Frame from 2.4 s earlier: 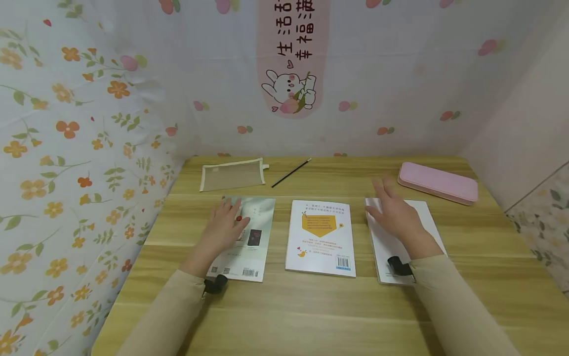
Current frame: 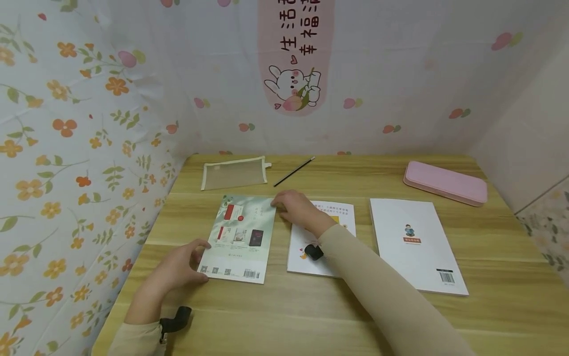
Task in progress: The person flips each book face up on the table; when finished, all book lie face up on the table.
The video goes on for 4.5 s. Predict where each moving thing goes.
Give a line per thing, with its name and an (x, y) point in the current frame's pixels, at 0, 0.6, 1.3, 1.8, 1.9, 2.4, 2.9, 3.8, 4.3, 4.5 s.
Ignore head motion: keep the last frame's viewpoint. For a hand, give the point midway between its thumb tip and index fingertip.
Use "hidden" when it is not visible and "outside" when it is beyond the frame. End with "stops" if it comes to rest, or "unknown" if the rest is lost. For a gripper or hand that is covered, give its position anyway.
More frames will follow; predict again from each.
white and pale green magazine with dark cover picture: (238, 236) (238, 237) (235, 234) (235, 222) (235, 220) (229, 207) (225, 194) (232, 216) (236, 232) (236, 233)
left hand: (211, 265) (211, 266) (210, 266) (198, 256) (195, 251) (182, 230) (166, 211) (181, 223) (190, 244) (191, 249)
right hand: (278, 210) (276, 209) (275, 206) (276, 202) (278, 202) (283, 194) (283, 187) (279, 203) (277, 214) (278, 217)

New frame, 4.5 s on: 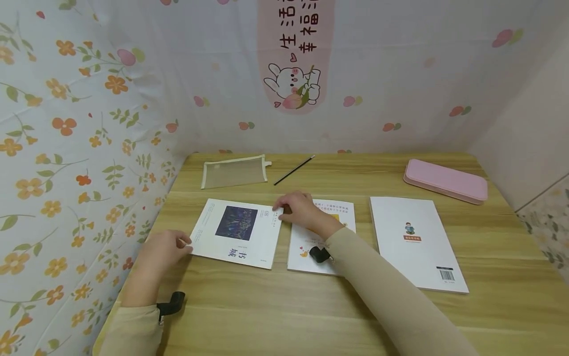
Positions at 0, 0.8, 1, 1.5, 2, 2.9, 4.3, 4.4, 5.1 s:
left hand: (192, 248) (212, 210) (214, 211) (203, 218) (200, 214) (189, 235) (222, 236) (229, 232) (272, 244)
right hand: (278, 216) (278, 236) (277, 236) (274, 225) (276, 246) (282, 220) (285, 205) (290, 206) (335, 206)

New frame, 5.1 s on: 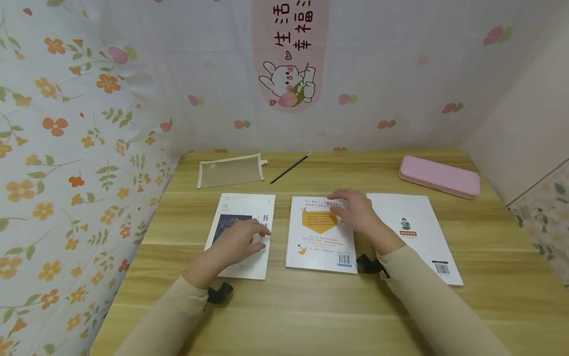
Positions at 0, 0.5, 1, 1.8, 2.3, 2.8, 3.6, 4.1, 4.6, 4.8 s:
children's book with orange bear cover: (321, 232) (321, 232) (321, 232) (322, 232) (322, 233) (322, 230) (320, 227) (317, 208) (317, 201) (317, 197)
left hand: (269, 243) (284, 251) (289, 251) (294, 257) (295, 258) (294, 261) (285, 252) (281, 226) (276, 219) (275, 216)
right hand: (332, 203) (358, 210) (356, 211) (351, 212) (353, 211) (354, 211) (356, 205) (362, 192) (366, 189) (367, 189)

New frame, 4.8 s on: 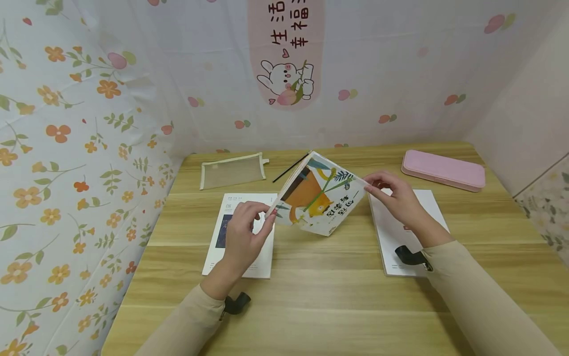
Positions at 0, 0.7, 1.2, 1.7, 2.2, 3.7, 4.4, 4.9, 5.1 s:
children's book with orange bear cover: (318, 195) (322, 205) (323, 221) (325, 231) stops
left hand: (275, 215) (279, 214) (284, 234) (293, 256) (294, 248) (290, 225) (287, 241) (293, 256) (295, 260)
right hand: (369, 185) (371, 188) (363, 205) (356, 208) (358, 221) (372, 240) (367, 218) (356, 207) (353, 203)

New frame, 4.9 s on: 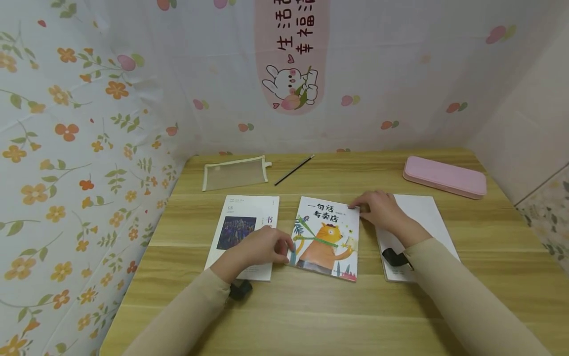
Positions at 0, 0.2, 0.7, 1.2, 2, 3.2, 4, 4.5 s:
large book with ornate illustrated front and white back: (418, 236) (418, 236) (418, 236) (418, 236) (418, 236) (420, 237) (420, 233) (423, 222)
left hand: (294, 259) (297, 263) (302, 257) (340, 262) (391, 271) (394, 273) (385, 264) (383, 244)
right hand: (358, 211) (355, 207) (356, 205) (399, 206) (442, 208) (440, 207) (448, 211) (457, 199)

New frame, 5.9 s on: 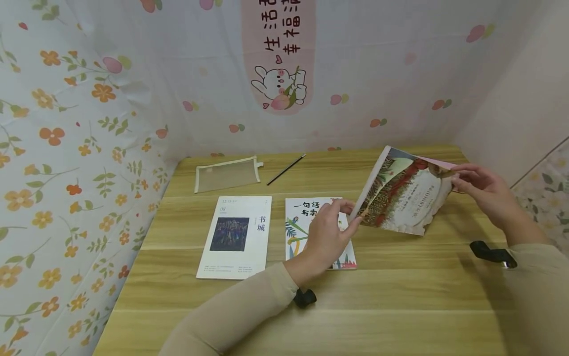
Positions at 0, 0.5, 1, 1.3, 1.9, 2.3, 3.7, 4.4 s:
large book with ornate illustrated front and white back: (404, 193) (405, 211) (409, 226) (409, 231) (409, 233) (413, 235) (409, 235) (408, 235)
left hand: (362, 213) (370, 224) (376, 246) (383, 257) (381, 259) (366, 218) (365, 224) (366, 235)
right hand: (457, 177) (452, 191) (446, 203) (440, 204) (432, 208) (448, 230) (460, 243) (455, 225)

